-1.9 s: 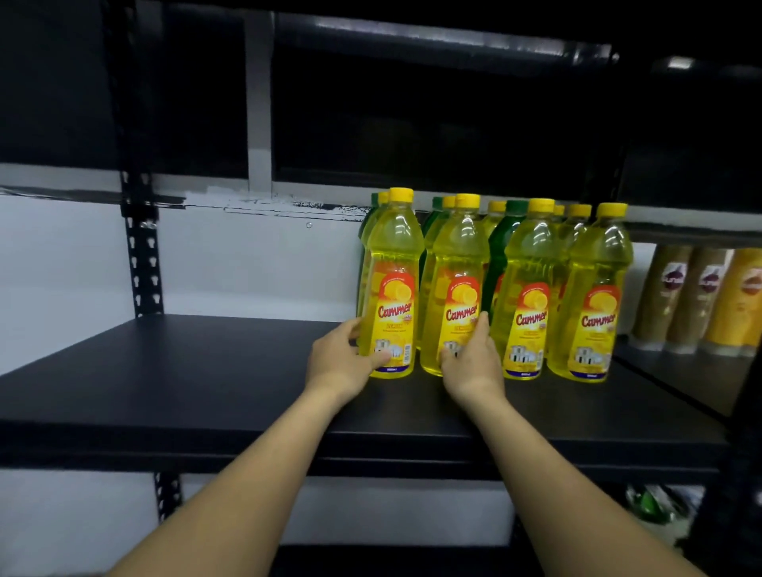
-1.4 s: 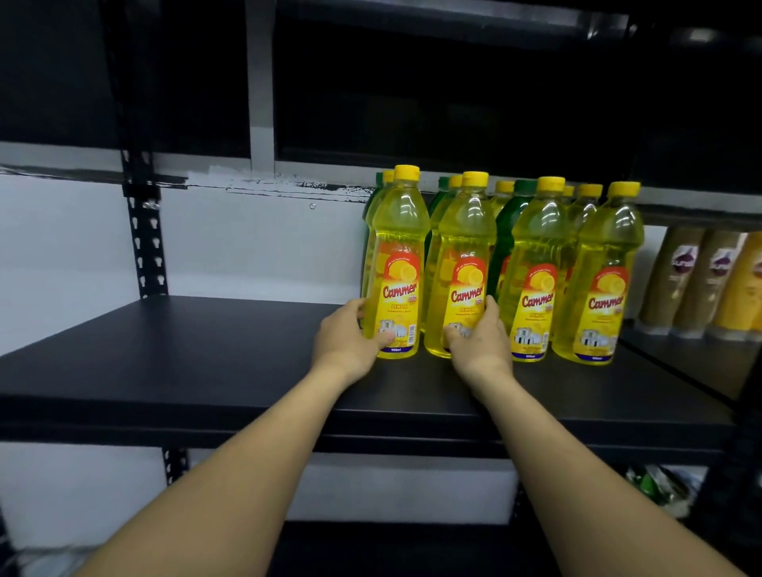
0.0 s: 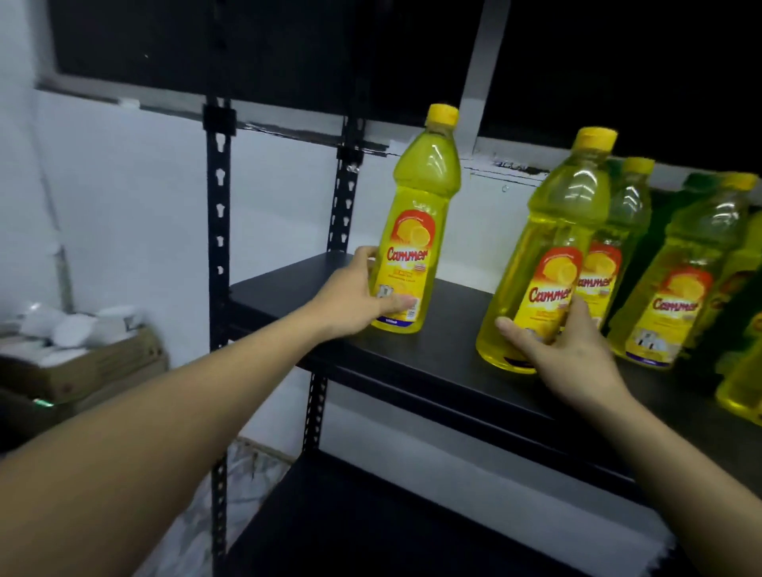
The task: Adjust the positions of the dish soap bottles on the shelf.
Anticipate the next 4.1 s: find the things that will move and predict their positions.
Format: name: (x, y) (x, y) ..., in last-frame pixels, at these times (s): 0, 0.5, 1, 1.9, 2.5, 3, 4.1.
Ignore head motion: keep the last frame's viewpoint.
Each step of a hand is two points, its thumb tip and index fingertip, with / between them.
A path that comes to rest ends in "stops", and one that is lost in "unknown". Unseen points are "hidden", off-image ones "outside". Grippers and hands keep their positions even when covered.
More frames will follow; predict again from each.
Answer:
yellow dish soap bottle: (417, 224) (389, 211) (375, 201) (378, 198) stops
yellow dish soap bottle: (552, 253) (464, 230) (440, 217) (433, 210) stops
yellow dish soap bottle: (612, 250) (612, 250) (612, 250) (612, 250) (612, 250) (612, 250) (595, 257)
left hand: (415, 299)/(389, 253) (396, 278)/(362, 224) (380, 255)/(355, 216) (381, 257)/(358, 210) (385, 257)/(354, 201) (525, 286)/(501, 236) (606, 318)/(577, 280)
right hand: (502, 321)/(541, 297) (430, 300)/(466, 269) (411, 275)/(447, 247) (406, 259)/(439, 237) (426, 267)/(448, 244) (622, 292)/(638, 276) (630, 326)/(664, 314)

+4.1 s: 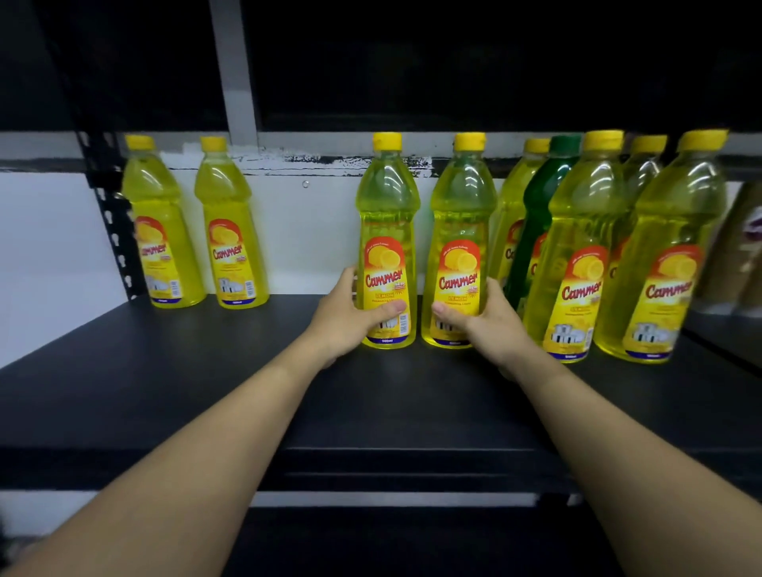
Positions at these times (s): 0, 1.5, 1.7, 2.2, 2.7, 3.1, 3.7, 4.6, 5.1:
yellow dish soap bottle: (387, 244) (138, 257) (125, 249) (128, 238) stops
yellow dish soap bottle: (460, 243) (208, 253) (201, 248) (202, 237) (197, 237) (195, 238) (199, 239) (200, 236) (205, 235)
left hand: (406, 305)/(380, 270) (147, 328)/(142, 288) (136, 316)/(129, 282) (142, 293)/(127, 270) (150, 286)/(131, 268) (163, 297)/(130, 265) (159, 296)/(124, 266) (158, 296)/(130, 275) (196, 320)/(148, 272)
right hand: (430, 305)/(464, 280) (202, 340)/(239, 292) (195, 329)/(234, 287) (197, 307)/(233, 276) (190, 302)/(232, 274) (185, 316)/(230, 275) (190, 311)/(235, 273) (191, 300)/(232, 274) (273, 320)/(288, 306)

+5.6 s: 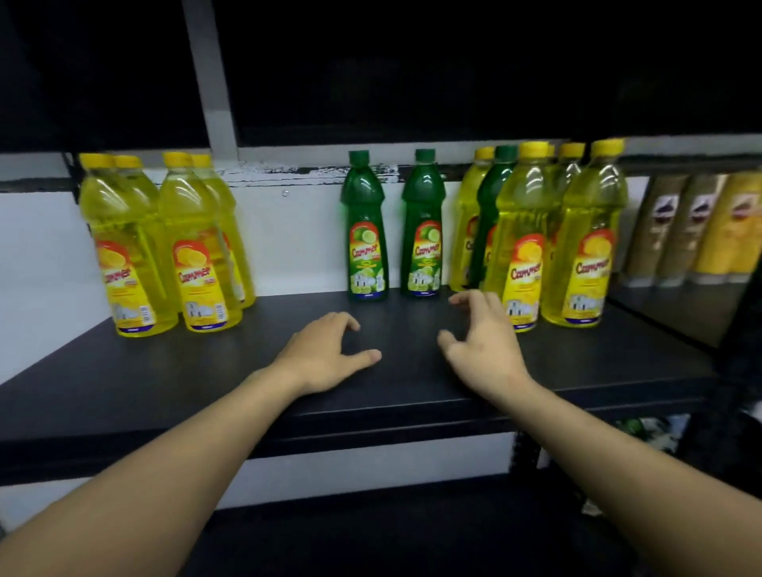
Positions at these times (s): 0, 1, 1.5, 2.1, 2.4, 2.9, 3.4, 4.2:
yellow dish soap bottle: (524, 238) (519, 237) (518, 235) (518, 235) (519, 236) (518, 237) (477, 251) (274, 268)
green dish soap bottle: (364, 226) (361, 224) (331, 230) (295, 230) stops
left hand: (380, 349)/(359, 329) (387, 262)/(345, 243) (358, 271)/(315, 251) (322, 269)/(283, 259) (321, 266)/(284, 258) (328, 290)/(287, 269) (398, 314)/(390, 299) (258, 351)/(243, 318)
right hand: (442, 335)/(452, 305) (481, 290)/(550, 246) (479, 292)/(548, 248) (479, 292)/(549, 249) (480, 293)/(548, 249) (481, 294)/(547, 252) (450, 324)/(490, 274) (276, 359)/(288, 309)

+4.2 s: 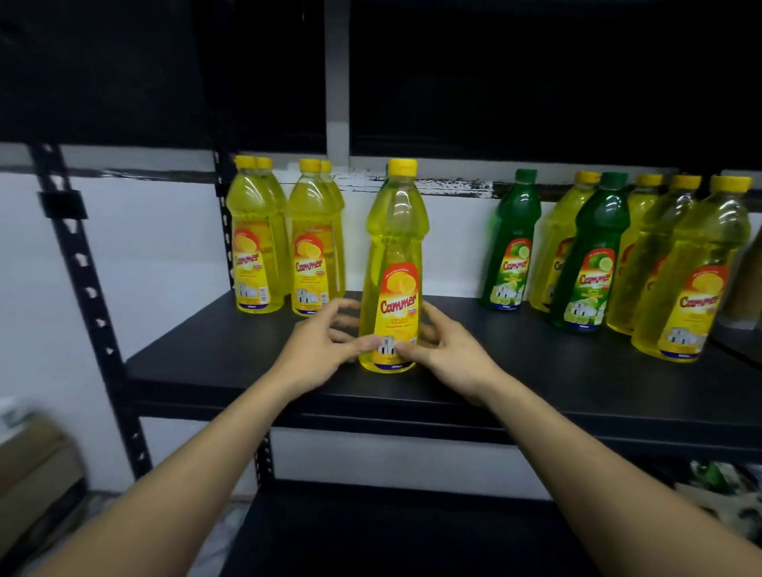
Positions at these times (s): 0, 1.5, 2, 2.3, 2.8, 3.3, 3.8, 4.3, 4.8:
yellow dish soap bottle: (394, 269) (236, 247) stops
yellow dish soap bottle: (697, 271) (697, 271) (697, 271) (697, 271) (697, 271) (697, 271) (702, 270) (700, 268) (667, 278)
left hand: (381, 340)/(365, 309) (230, 292)/(214, 264) (232, 290)/(215, 268) (233, 291)/(216, 269) (300, 316)/(288, 291) (538, 371)/(525, 348) (552, 375)/(530, 349) (552, 375)/(530, 350) (536, 370)/(521, 358)
right hand: (392, 349)/(400, 307) (244, 317)/(268, 272) (249, 316)/(271, 269) (252, 316)/(272, 275) (339, 349)/(344, 323) (584, 373)/(579, 358) (652, 325)/(708, 312) (650, 319)/(709, 308) (625, 339)/(664, 318)

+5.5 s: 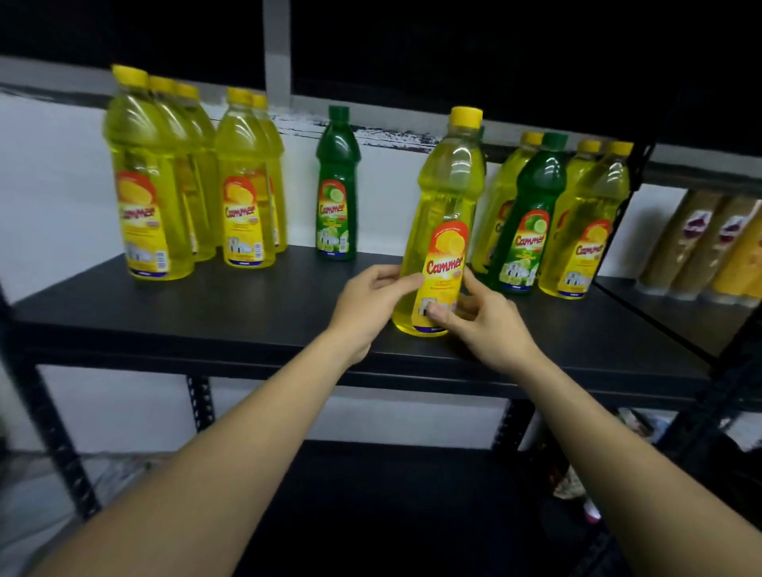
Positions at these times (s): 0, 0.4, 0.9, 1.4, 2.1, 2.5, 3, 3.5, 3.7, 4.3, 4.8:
yellow dish soap bottle: (443, 226) (365, 218) (256, 202) (233, 191) (235, 200) stops
green dish soap bottle: (531, 217) (531, 217) (531, 217) (531, 217) (531, 217) (531, 217) (533, 215) (533, 212) (533, 213) (521, 217) (472, 215)
left hand: (428, 278)/(412, 272) (358, 285)/(329, 272) (244, 263)/(230, 255) (225, 238)/(208, 227) (219, 238)/(197, 216) (318, 274)/(316, 261) (422, 306)/(408, 289) (420, 306)/(408, 289) (420, 307)/(407, 291) (425, 304)/(408, 293) (416, 294)/(405, 266)
right hand: (426, 307)/(436, 270) (359, 309)/(367, 271) (264, 288)/(272, 246) (234, 265)/(257, 223) (268, 276)/(278, 258) (412, 300)/(416, 291) (503, 272)/(542, 264) (494, 260)/(541, 249) (495, 261)/(540, 250) (484, 275)/(527, 258) (449, 303)/(483, 271)

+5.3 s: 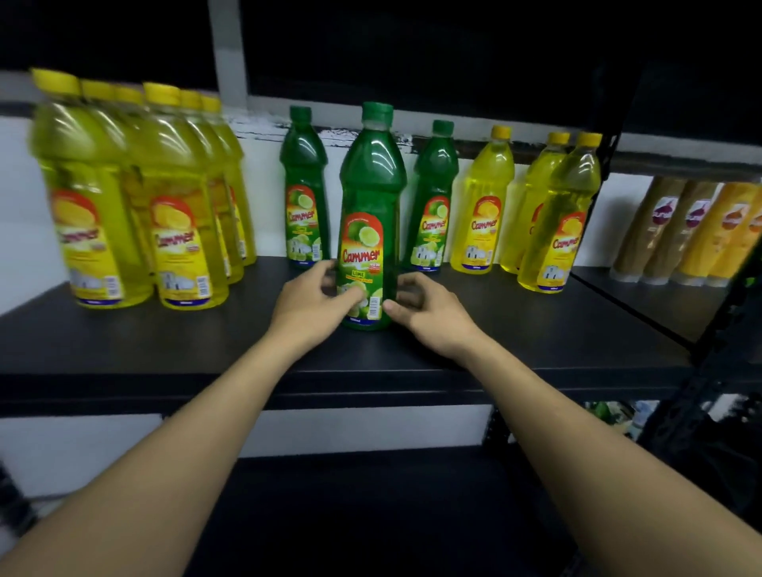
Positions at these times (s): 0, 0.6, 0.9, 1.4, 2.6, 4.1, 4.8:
green dish soap bottle: (370, 218) (301, 210) (296, 203) stops
green dish soap bottle: (433, 199) (433, 199) (433, 199) (433, 199) (433, 199) (437, 210) (394, 220)
left hand: (362, 288)/(347, 266) (300, 284)/(290, 266) (304, 285)/(283, 267) (304, 274)/(277, 245) (410, 312)/(392, 292) (398, 309)/(383, 295) (363, 260)/(363, 261)
right hand: (387, 307)/(394, 287) (324, 289)/(330, 268) (321, 277)/(326, 262) (324, 263)/(330, 257) (431, 261)/(454, 253) (408, 269)/(443, 242) (376, 301)/(393, 259)

